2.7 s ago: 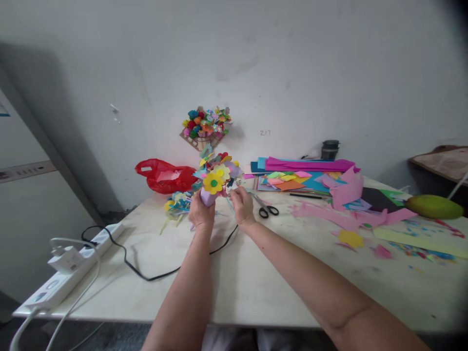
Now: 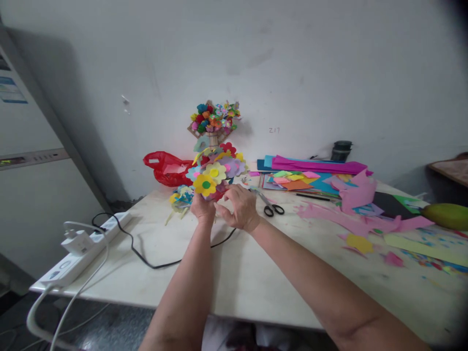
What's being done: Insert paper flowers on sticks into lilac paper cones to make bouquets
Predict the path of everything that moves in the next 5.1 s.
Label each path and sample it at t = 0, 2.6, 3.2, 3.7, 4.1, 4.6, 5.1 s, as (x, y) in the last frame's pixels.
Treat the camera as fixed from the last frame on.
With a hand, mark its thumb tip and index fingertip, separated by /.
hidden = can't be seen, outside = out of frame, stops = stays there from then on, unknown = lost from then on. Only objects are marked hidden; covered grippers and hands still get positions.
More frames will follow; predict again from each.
paper flower bouquet in a lilac cone: (214, 175) (202, 169) (206, 170) (215, 170) (214, 172) (216, 172) (228, 172)
left hand: (214, 195)/(206, 192) (216, 188)/(208, 188) (218, 189)/(209, 186) (221, 192)/(210, 187) (217, 193)/(210, 194) (216, 193)/(209, 193) (223, 195)/(216, 185)
right hand: (218, 204)/(223, 200) (220, 190)/(218, 183) (223, 189)/(218, 183) (220, 187)/(222, 173) (216, 191)/(216, 193) (216, 197)/(215, 198) (225, 190)/(225, 190)

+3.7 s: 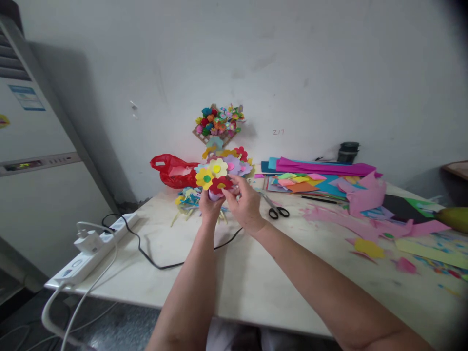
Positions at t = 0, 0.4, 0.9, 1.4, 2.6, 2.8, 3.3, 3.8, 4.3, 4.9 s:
paper flower bouquet in a lilac cone: (220, 173) (219, 174) (221, 174) (232, 174) (230, 174) (230, 175) (228, 173) (214, 171) (199, 171) (204, 172)
left hand: (225, 194)/(215, 189) (222, 195)/(214, 196) (220, 195)/(214, 195) (227, 197)/(220, 187) (226, 195)/(213, 183) (226, 194)/(214, 183) (224, 194)/(211, 183) (219, 190)/(204, 183) (218, 184)/(206, 181) (222, 191)/(220, 189)
right hand: (225, 189)/(227, 176) (220, 193)/(220, 195) (221, 199)/(220, 200) (230, 192)/(229, 192) (228, 191)/(230, 197) (228, 191)/(233, 198) (228, 190)/(231, 195) (228, 200)/(229, 191) (218, 218)/(218, 210) (228, 218)/(223, 212)

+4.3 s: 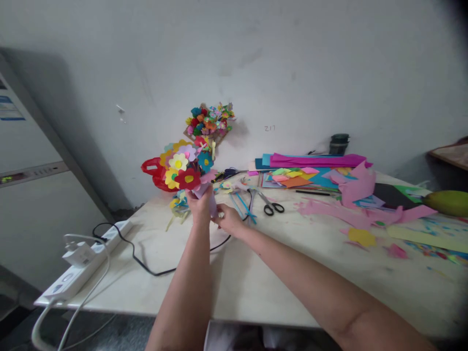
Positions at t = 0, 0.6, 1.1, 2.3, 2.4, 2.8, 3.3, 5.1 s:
paper flower bouquet in a lilac cone: (190, 173) (195, 174) (197, 170) (207, 167) (208, 166) (207, 166) (206, 167) (205, 170)
left hand: (210, 185)/(198, 183) (214, 192)/(212, 190) (212, 190)/(200, 187) (219, 191)/(208, 186) (220, 192)/(208, 184) (221, 191)/(206, 181) (218, 188)/(206, 183) unknown
right hand: (212, 219)/(212, 211) (223, 218)/(217, 213) (233, 178)/(231, 173) (220, 186)/(219, 186) (221, 185)/(219, 186) (224, 186)/(219, 185) (226, 184)/(225, 181) (217, 200)/(208, 189)

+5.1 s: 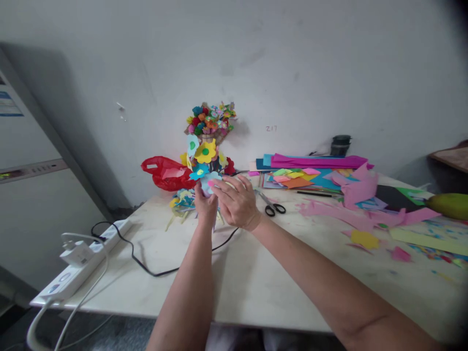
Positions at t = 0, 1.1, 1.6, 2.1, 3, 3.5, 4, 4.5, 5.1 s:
paper flower bouquet in a lilac cone: (208, 169) (213, 172) (214, 173) (211, 170) (215, 169) stops
right hand: (219, 200)/(210, 188) (222, 187)/(214, 181) (224, 188)/(216, 181) (226, 184)/(223, 172) (226, 183)/(222, 182) (220, 191)/(217, 188) (218, 198)/(215, 194) (221, 194)/(216, 178) (225, 192)/(220, 177)

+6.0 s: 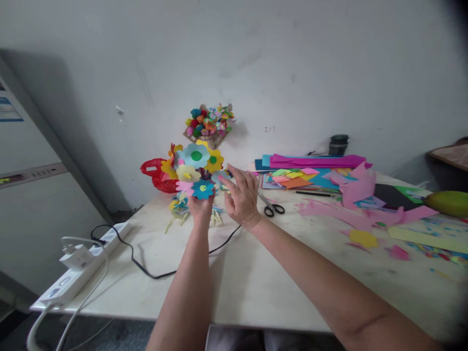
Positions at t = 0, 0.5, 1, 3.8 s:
paper flower bouquet in a lilac cone: (197, 173) (188, 173) (189, 175) (209, 172)
right hand: (227, 193)/(220, 178) (217, 207)/(216, 195) (221, 213)/(223, 210) (221, 181)/(229, 187)

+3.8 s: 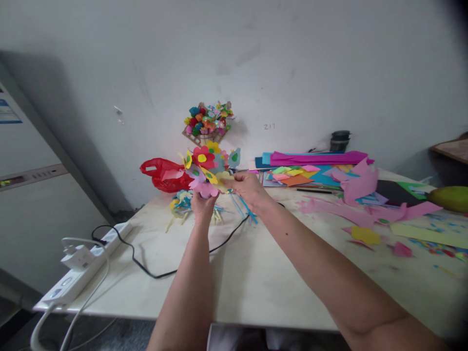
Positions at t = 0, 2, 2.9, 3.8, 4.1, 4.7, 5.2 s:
left hand: (218, 190)/(206, 183) (222, 192)/(215, 186) (226, 191)/(214, 183) (221, 192)/(210, 185) (219, 192)/(208, 185) (219, 193)/(210, 183) (221, 191)/(213, 182)
right hand: (220, 180)/(229, 186) (220, 187)/(223, 189) (225, 171)/(225, 176) (220, 191)/(222, 196) (219, 192)/(218, 195) (221, 188)/(217, 187) (222, 187)/(222, 187)

